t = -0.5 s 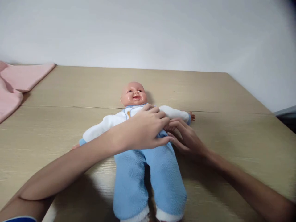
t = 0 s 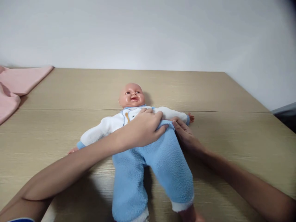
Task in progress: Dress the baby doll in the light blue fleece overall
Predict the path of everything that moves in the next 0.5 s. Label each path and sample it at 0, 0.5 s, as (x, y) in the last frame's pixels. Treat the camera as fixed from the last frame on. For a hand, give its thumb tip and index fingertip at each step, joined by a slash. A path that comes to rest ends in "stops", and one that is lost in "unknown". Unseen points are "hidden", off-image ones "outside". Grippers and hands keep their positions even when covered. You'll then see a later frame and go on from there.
right hand: (172, 122)/(170, 129) (165, 129)/(166, 127)

